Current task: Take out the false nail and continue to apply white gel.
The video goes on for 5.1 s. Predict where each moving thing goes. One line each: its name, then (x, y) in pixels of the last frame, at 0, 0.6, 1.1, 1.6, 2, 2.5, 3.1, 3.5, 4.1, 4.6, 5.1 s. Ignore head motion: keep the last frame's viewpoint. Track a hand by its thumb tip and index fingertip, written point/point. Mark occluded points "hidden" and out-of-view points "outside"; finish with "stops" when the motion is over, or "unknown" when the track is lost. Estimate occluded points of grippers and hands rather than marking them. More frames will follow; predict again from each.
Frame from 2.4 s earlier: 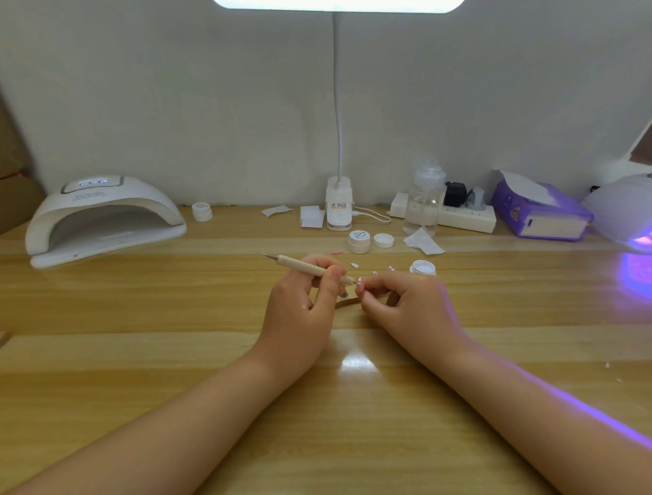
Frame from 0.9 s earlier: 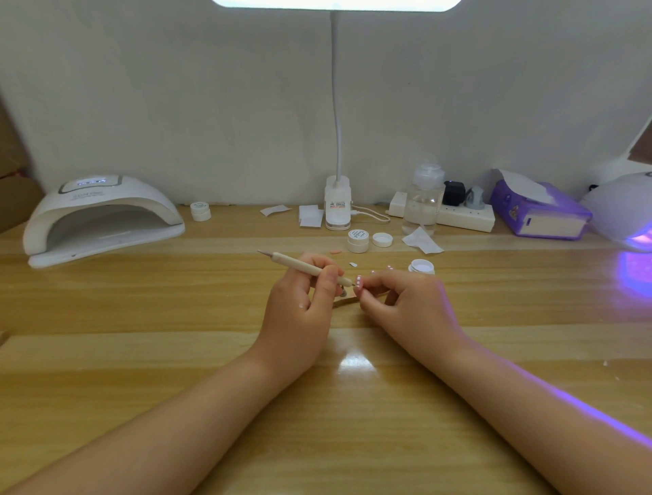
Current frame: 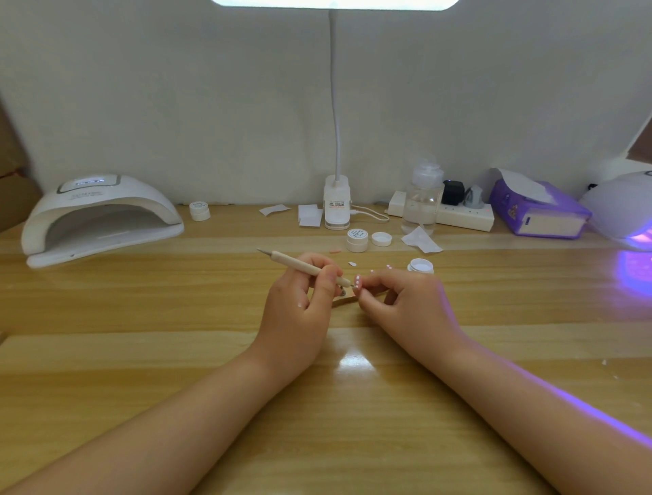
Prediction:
cream dotting pen: (306, 267) (306, 268) (304, 270) (306, 271) (306, 270) (306, 271) (294, 266) stops
left hand: (333, 264)/(343, 274) (332, 265)/(342, 274) (331, 265)/(341, 273) (332, 268)/(342, 277) (332, 269)/(342, 276) (332, 267)/(341, 274) (320, 258)/(332, 264) stops
right hand: (358, 291)/(351, 285) (359, 291)/(351, 286) (360, 290)/(351, 286) (358, 291)/(352, 287) (359, 291)/(351, 286) (359, 290)/(352, 286) (357, 290)/(354, 287) (357, 282)/(356, 288) (358, 287)/(359, 295) (410, 248)/(426, 223) (408, 278)/(425, 274)

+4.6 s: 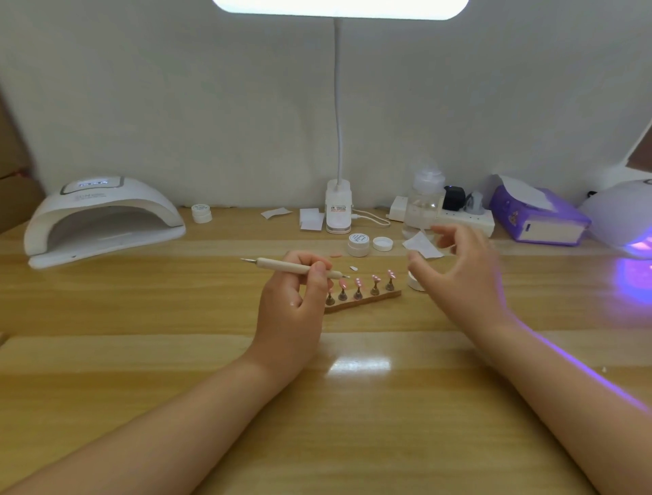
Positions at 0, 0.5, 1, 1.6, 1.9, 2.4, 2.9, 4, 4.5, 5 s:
cream dotting pen: (295, 268) (296, 269) (296, 270) (312, 272) (316, 274) (315, 273) (300, 267) (296, 267) stops
open white gel jar: (415, 282) (422, 276) (396, 268) (363, 295) (362, 296) (362, 296) (361, 297) (424, 279) stops
left hand: (321, 262)/(332, 269) (323, 262)/(335, 270) (325, 261)/(336, 271) (342, 272)/(345, 281) (344, 274)/(346, 285) (342, 272)/(347, 282) (330, 259)/(336, 269) (322, 261)/(332, 263) (315, 257)/(323, 259) (316, 256)/(324, 258)
right hand: (411, 253)/(427, 229) (409, 283)/(426, 279) (379, 280)/(399, 270) (356, 314)/(367, 292) (354, 314)/(367, 294) (354, 316)/(367, 295) (350, 317)/(365, 298) (415, 280)/(433, 268) (346, 294)/(345, 298) (339, 287)/(340, 295)

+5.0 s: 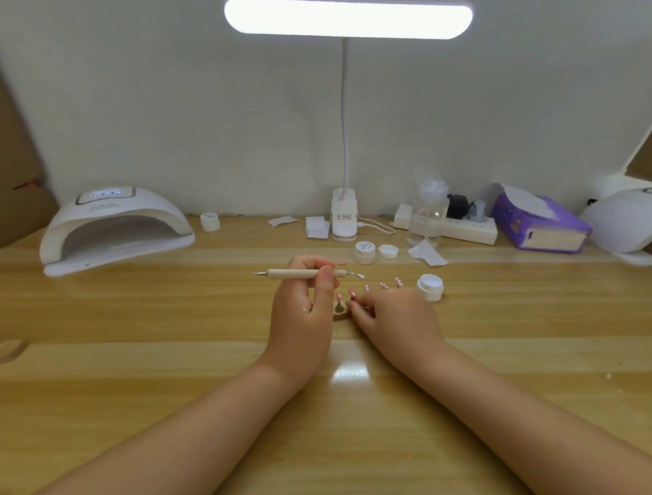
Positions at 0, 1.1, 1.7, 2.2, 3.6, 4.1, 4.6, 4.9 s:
cream dotting pen: (306, 274) (317, 284) (322, 284) (323, 284) (316, 283) (320, 283) stops
pink false nail on metal stand: (352, 297) (377, 298) (372, 300) stops
left hand: (327, 266)/(336, 268) (343, 277)/(354, 281) (347, 280)/(357, 286) (347, 281)/(357, 287) (346, 274)/(355, 281) (346, 278)/(356, 286) stops
right hand: (347, 295)/(348, 303) (371, 302)/(370, 304) (371, 306)/(366, 308) stops

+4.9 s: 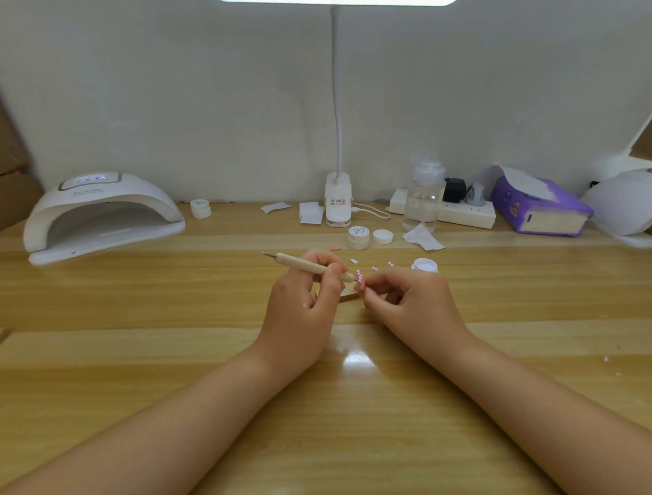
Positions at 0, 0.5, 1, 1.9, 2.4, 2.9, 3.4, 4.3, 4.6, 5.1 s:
cream dotting pen: (311, 267) (307, 266) (308, 267) (312, 267) (313, 268) (277, 253) stops
pink false nail on metal stand: (361, 283) (361, 282) (361, 282) (362, 283) (362, 283) (368, 274) (354, 259) (341, 280) stops
left hand: (337, 262)/(346, 272) (335, 259)/(345, 268) (334, 262)/(346, 271) (339, 263)/(350, 276) (339, 264)/(350, 275) (296, 242)/(311, 252) stops
right hand: (363, 290)/(355, 288) (363, 289)/(355, 287) (364, 289)/(356, 287) (363, 289)/(356, 285) (363, 289)/(356, 286) (363, 278)/(362, 281) (356, 264)/(355, 268) (336, 285)/(352, 295) (353, 269)/(371, 276) (415, 280)/(441, 264)

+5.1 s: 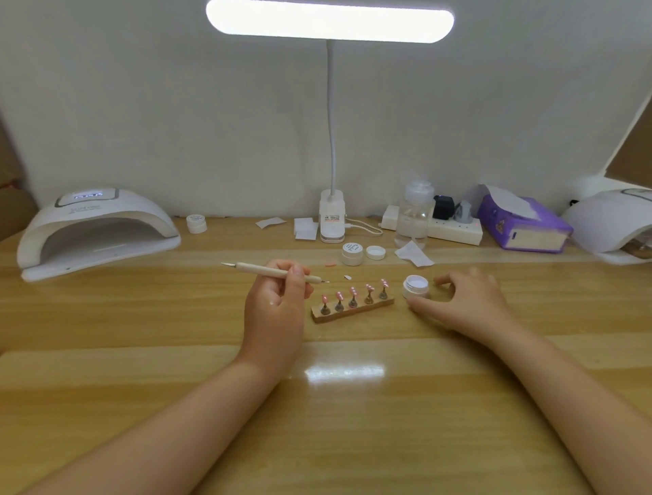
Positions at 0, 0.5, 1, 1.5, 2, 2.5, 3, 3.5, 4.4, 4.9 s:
cream dotting pen: (276, 272) (281, 277) (305, 285) (310, 286) (301, 283) (284, 283) (284, 283) (271, 275) stops
open white gel jar: (416, 288) (382, 285) (351, 315) (350, 316) (351, 316) (351, 312) (352, 311) (380, 282) (417, 283) (417, 283)
left hand: (295, 263)/(308, 272) (306, 267)/(317, 276) (330, 283)/(339, 296) (332, 284)/(339, 300) (323, 279)/(334, 291) (308, 276)/(324, 284) (308, 277)/(320, 275) (295, 267)/(305, 267) stops
right hand: (407, 296)/(432, 281) (373, 300)/(386, 286) (349, 331)/(364, 312) (349, 332)/(362, 311) (349, 333)/(364, 312) (346, 330)/(364, 311) (345, 328)/(366, 312) (367, 295)/(391, 291) (402, 268)/(411, 257) (331, 301)/(332, 310)

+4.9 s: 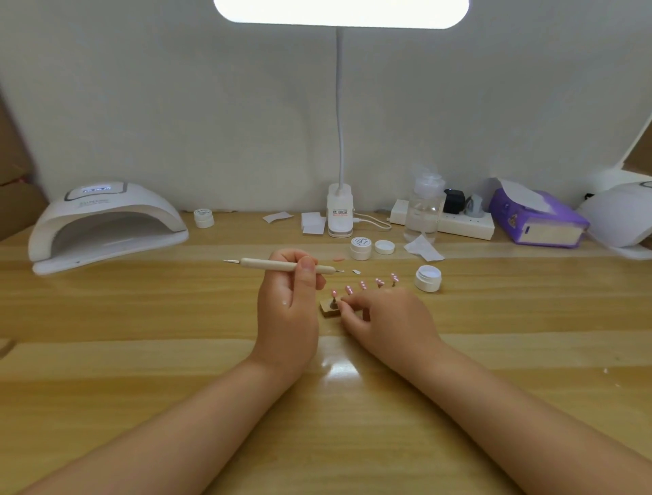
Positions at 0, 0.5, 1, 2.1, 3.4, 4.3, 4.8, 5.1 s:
cream dotting pen: (284, 266) (285, 266) (283, 266) (309, 275) (314, 276) stops
pink false nail on metal stand: (334, 299) (334, 298) (334, 306) (366, 296) stops
left hand: (307, 258)/(316, 264) (308, 259)/(316, 266) (306, 257)/(314, 264) (334, 267)/(347, 275) (340, 272)/(350, 281) stops
right hand: (340, 295)/(341, 304) (331, 295)/(326, 293) (336, 306)/(339, 312) (366, 305)/(359, 303) stops

